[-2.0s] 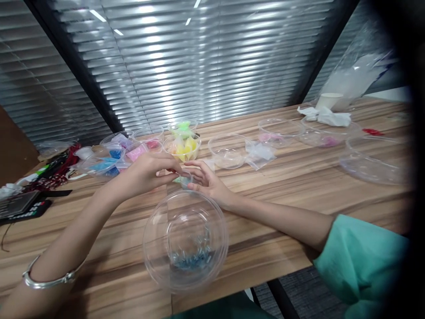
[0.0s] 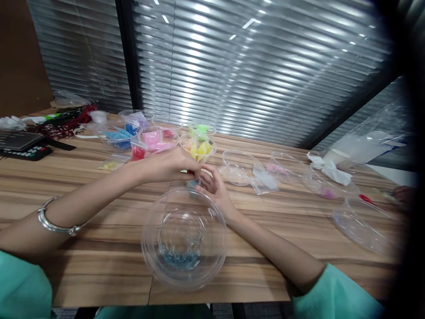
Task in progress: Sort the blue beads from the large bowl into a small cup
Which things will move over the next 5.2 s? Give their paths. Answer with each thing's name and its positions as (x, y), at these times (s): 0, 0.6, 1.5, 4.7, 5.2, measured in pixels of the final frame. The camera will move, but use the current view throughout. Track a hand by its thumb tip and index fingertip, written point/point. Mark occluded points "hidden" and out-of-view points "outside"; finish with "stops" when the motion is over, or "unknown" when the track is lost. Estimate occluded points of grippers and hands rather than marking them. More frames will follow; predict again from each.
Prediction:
left hand: (195, 175)/(196, 183) (197, 173)/(197, 182) (196, 174)/(207, 179) unknown

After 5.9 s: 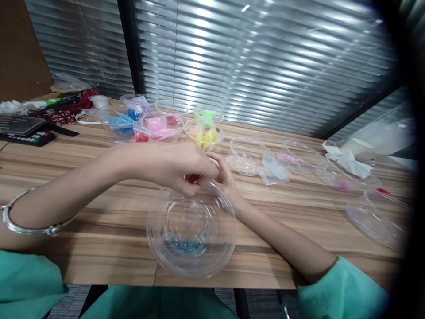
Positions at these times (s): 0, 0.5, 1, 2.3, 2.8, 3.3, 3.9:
left hand: (192, 182)/(193, 191) (197, 163)/(199, 166) (200, 155)/(205, 168) (207, 166)/(207, 174) unknown

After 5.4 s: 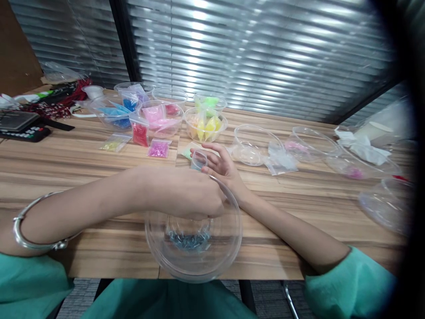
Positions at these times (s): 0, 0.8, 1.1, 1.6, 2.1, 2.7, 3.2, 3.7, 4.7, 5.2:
left hand: (206, 202)/(199, 213) (201, 145)/(204, 148) (202, 151)/(204, 156) (202, 154)/(204, 161) (205, 208)/(196, 221) (187, 221)/(190, 240) (191, 228)/(190, 240) unknown

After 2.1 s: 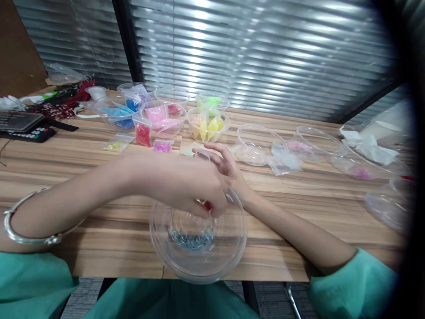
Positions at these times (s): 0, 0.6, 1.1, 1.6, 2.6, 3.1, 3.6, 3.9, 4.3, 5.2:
small clear plastic cup: (202, 158) (201, 164) (201, 164) (201, 163) (202, 158) (201, 159) (202, 162) (203, 163) (203, 163) (202, 166)
left hand: (208, 209)/(200, 221) (190, 221)/(194, 241) (194, 228)/(194, 241) unknown

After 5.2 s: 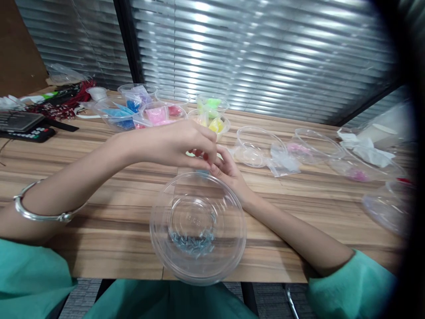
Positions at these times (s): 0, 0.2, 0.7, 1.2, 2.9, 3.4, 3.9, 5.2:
left hand: (211, 167)/(212, 174) (201, 205)/(198, 216) (186, 216)/(186, 236) unknown

